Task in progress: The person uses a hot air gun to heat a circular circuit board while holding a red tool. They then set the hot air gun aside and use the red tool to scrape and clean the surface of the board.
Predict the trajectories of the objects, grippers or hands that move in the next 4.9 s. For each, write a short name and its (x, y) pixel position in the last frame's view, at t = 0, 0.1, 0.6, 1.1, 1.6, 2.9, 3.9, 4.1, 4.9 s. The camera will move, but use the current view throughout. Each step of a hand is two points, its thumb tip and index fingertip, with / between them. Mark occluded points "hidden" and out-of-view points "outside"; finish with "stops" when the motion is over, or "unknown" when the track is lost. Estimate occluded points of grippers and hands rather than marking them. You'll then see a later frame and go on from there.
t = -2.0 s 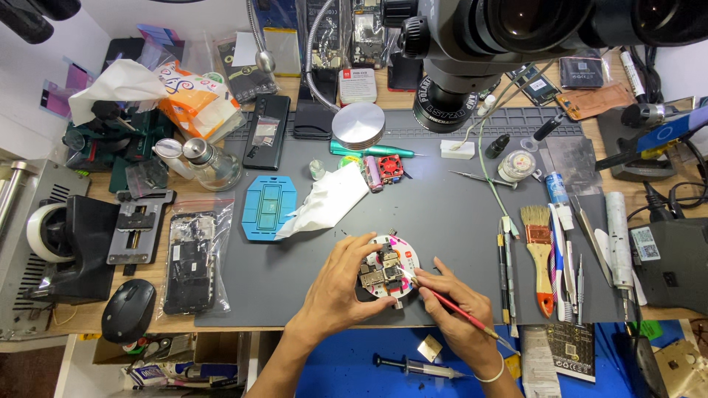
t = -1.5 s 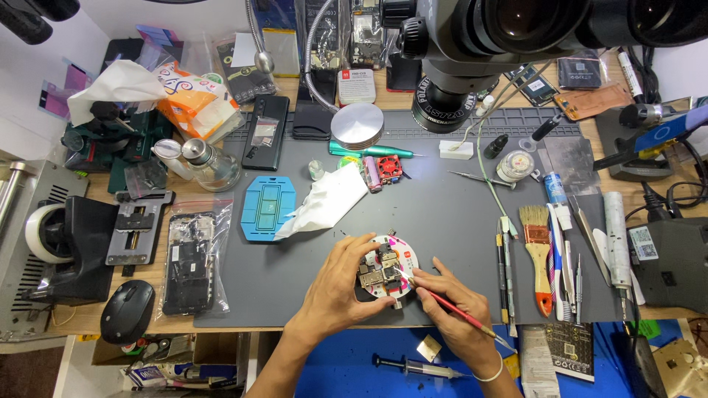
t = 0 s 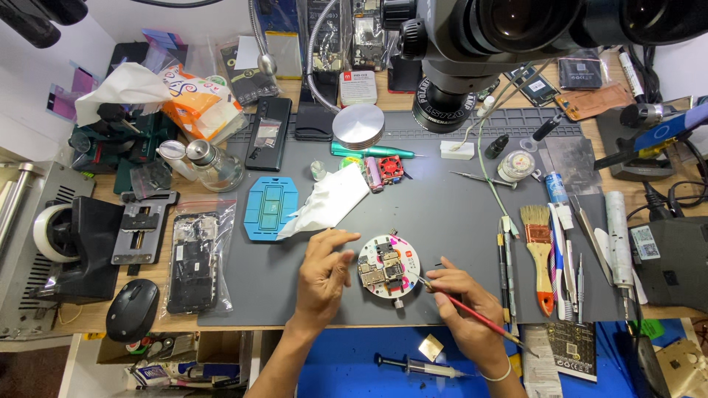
red-handled scraping tool: (476, 315) (476, 316) (465, 311) stops
left hand: (350, 257)/(348, 284) (354, 258)/(348, 225) (396, 303)/(367, 236) (385, 310)/(384, 241) (393, 312)/(380, 241) (392, 312)/(380, 242) (395, 296)/(387, 249) (395, 297)/(384, 247) (395, 299)/(387, 254)
right hand: (437, 293)/(432, 286) (438, 292)/(433, 278) (432, 292)/(429, 276) (432, 293)/(426, 278) (427, 293)/(424, 280) (425, 293)/(421, 278) (427, 294)/(423, 279) (423, 293)/(420, 279) (423, 292)/(418, 276)

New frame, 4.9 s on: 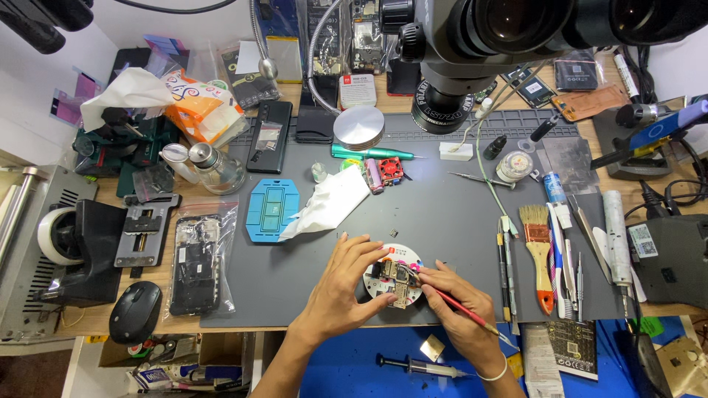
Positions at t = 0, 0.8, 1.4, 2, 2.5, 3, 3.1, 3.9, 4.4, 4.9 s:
left hand: (397, 298)/(388, 254) (392, 281)/(379, 253) (371, 270)/(375, 268) (397, 318)/(379, 235) (394, 314)/(378, 233) (395, 314)/(377, 233) (394, 314)/(378, 233) (394, 314)/(378, 234) (395, 314)/(378, 234) (390, 315)/(387, 241)
right hand: (424, 291)/(419, 276) (426, 293)/(421, 278) (429, 301)/(424, 295) (426, 293)/(421, 282) (424, 292)/(419, 282) (424, 291)/(418, 279) (424, 290)/(418, 278) (424, 292)/(417, 284) (424, 294)/(417, 284) (437, 292)/(430, 279)

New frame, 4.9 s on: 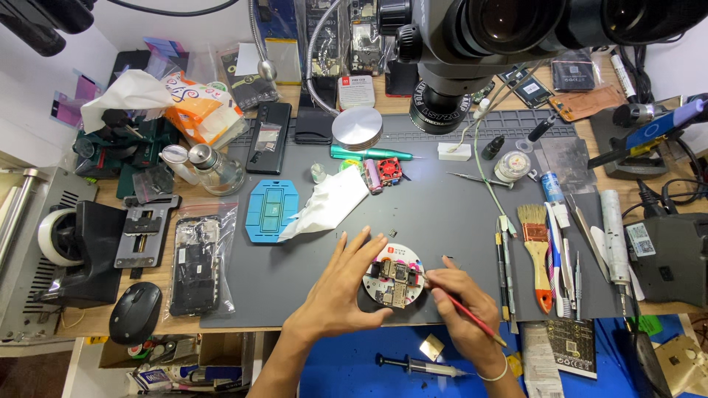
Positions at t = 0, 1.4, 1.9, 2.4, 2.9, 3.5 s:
red-handled scraping tool: (467, 314) (445, 321) stops
right hand: (436, 290)/(428, 278) (412, 301)/(411, 292) stops

